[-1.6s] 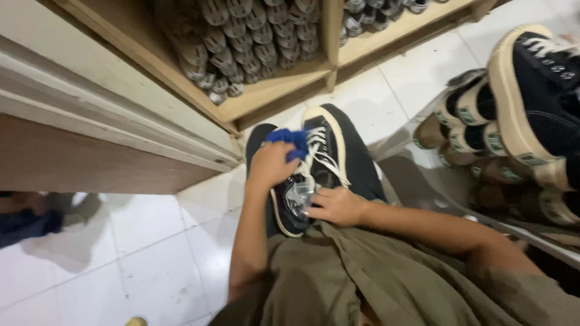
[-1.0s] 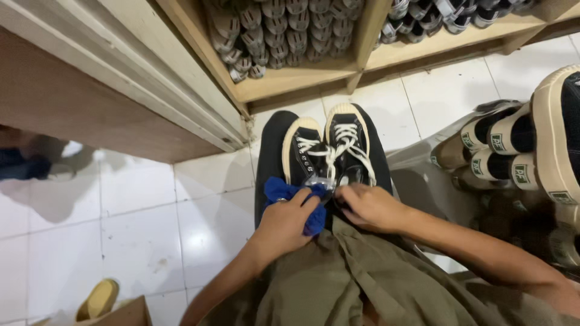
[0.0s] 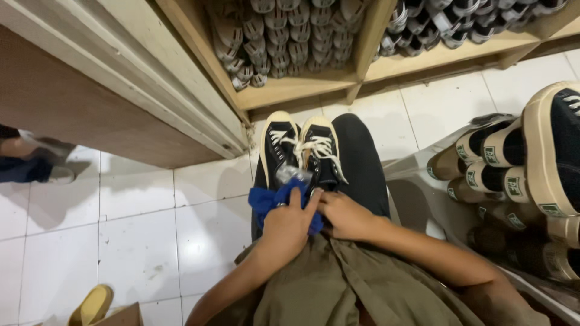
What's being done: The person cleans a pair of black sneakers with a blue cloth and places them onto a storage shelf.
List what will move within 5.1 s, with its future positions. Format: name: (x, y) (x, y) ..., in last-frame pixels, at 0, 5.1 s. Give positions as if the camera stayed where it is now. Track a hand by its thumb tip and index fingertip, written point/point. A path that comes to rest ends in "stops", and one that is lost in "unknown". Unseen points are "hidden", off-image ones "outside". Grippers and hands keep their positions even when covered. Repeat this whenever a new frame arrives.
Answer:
blue cloth: (281, 202) (306, 147)
pair of black sneakers with cream laces: (302, 161) (245, 2)
left hand: (299, 233)/(316, 196) (303, 143)/(301, 138)
right hand: (320, 233)/(316, 214) (322, 178)/(315, 183)

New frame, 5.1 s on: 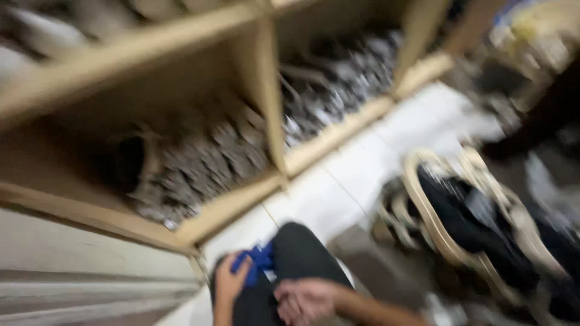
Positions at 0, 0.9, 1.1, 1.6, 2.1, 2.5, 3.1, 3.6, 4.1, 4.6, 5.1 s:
blue cloth: (256, 263) (248, 260) (249, 260) (445, 268) (417, 260) outside outside outside stops
pair of black sneakers with cream laces: (471, 217) (471, 217) (471, 217) (465, 209) (484, 228) (309, 245) (240, 295) (237, 298) (230, 305) (232, 305) (234, 296)
small clear plastic bag of laces: (482, 208) (482, 208) (482, 208) (482, 208) (450, 196) (281, 257) (236, 304) (233, 295) (240, 308) (229, 325) (225, 319)
left hand: (250, 262)/(247, 255) (247, 253)/(234, 245) (246, 254)/(236, 245) (440, 284)/(481, 226) (425, 271)/(429, 242) outside/(275, 318) outside outside outside outside outside
right hand: (283, 294)/(279, 302) (468, 261)/(487, 226) (465, 257)/(491, 209) (466, 259)/(489, 218) (524, 230)/(534, 217) (353, 249)/(340, 239) (281, 315)/(272, 294) (253, 297)/(249, 296) (243, 279)/(242, 283) (237, 310)/(228, 306) outside

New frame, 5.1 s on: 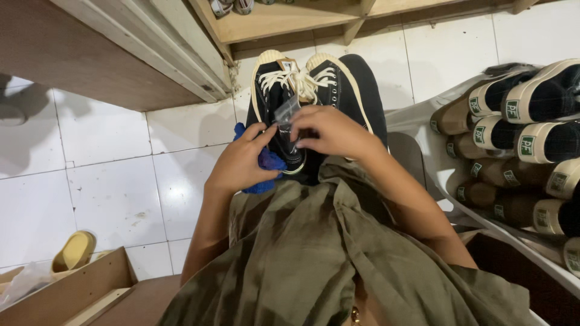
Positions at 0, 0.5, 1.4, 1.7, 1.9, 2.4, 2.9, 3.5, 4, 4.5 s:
blue cloth: (263, 163) (260, 163) (269, 155) (270, 155) (271, 161) (265, 111) (280, 66) (270, 69) (284, 69) (336, 66)
pair of black sneakers with cream laces: (306, 101) (310, 106) (309, 105) (303, 105) (303, 107) (306, 111) (308, 115) (304, 126) (317, 128) (305, 125)
small clear plastic bag of laces: (287, 118) (285, 124) (302, 133) stops
left hand: (277, 179)/(277, 131) (277, 182)/(274, 133) (297, 188)/(308, 162) (301, 187)/(306, 172) (296, 200)/(304, 168) (280, 131)/(275, 114) (295, 86)/(297, 64) (295, 88)/(283, 67) (325, 90)/(329, 74) (348, 118)/(361, 93)
right hand: (298, 151)/(296, 145) (295, 171)/(288, 160) (339, 146)/(325, 139) (318, 178)/(313, 170) (321, 175)/(307, 161) (309, 192)/(307, 168) (306, 190)/(305, 164) (303, 192)/(301, 167) (300, 186)/(303, 157) (299, 186)/(300, 160)

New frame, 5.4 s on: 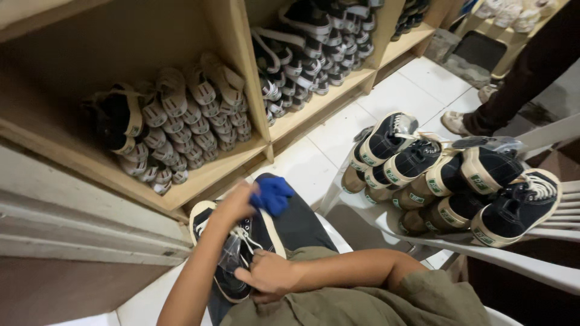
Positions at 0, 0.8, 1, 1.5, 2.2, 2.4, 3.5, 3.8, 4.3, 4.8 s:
blue cloth: (271, 194) (267, 202) (265, 208) (267, 213) (249, 190) (247, 180) (240, 193) (278, 220) (268, 193) (243, 179)
left hand: (255, 215)/(263, 198) (256, 233)/(263, 219) (264, 254)/(270, 239) (262, 254)/(271, 234) (245, 207)/(247, 195) (236, 213)/(240, 207) (248, 214)/(243, 220) (269, 224)/(279, 219) (260, 224)/(259, 207) (250, 216)/(246, 192)
right hand: (254, 300)/(248, 278) (251, 288)/(245, 276) (251, 284)/(244, 276) (248, 280)/(242, 274) (252, 304)/(243, 278) (250, 302)/(244, 278) (248, 303)/(242, 280) (251, 304)/(242, 279) (247, 303)/(239, 278) (246, 302)/(243, 278)

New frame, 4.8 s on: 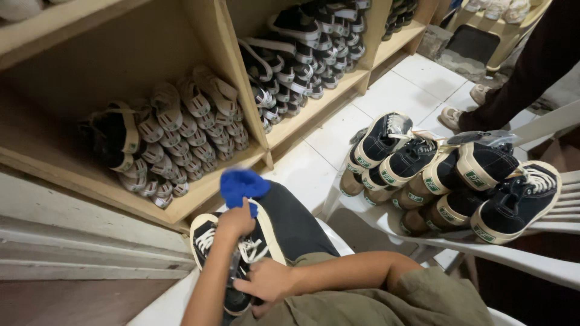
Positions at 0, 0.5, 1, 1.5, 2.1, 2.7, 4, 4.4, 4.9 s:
blue cloth: (242, 187) (239, 220) (240, 206) (247, 216) (239, 212) (241, 202) hidden (180, 205) (202, 212)
left hand: (251, 224)/(246, 200) (248, 223)/(254, 209) (249, 247)/(266, 241) (256, 256)/(272, 245) (250, 225)/(246, 214) (238, 209)/(248, 187) (71, 219)/(57, 231) (197, 233)/(183, 228) (201, 213)/(196, 218)

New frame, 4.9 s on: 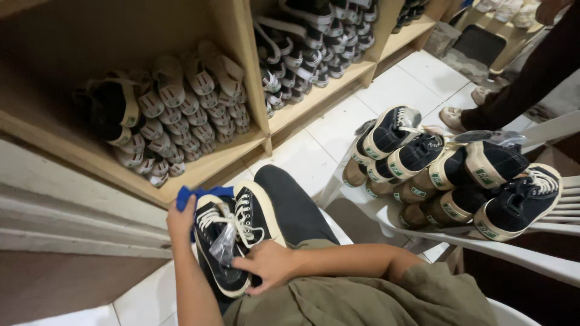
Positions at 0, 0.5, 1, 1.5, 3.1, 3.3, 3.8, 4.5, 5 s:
blue cloth: (198, 195) (195, 202) (209, 203) (189, 187) (251, 301) (252, 295) (250, 301) (256, 300) (252, 296)
left hand: (196, 195)/(191, 201) (194, 211)/(182, 208) (219, 211)/(208, 199) (199, 186)/(186, 187) (215, 313)/(223, 307) (249, 310)/(245, 298) (250, 310)/(247, 297) (242, 322)/(236, 291) (237, 314)/(231, 288)
right hand: (244, 295)/(239, 269) (254, 306)/(245, 276) (249, 305)/(242, 272) (256, 301)/(238, 275) (249, 301)/(235, 276) (241, 281)/(241, 276) (246, 283)/(246, 276) (266, 274)/(241, 269) (254, 248)/(260, 240)

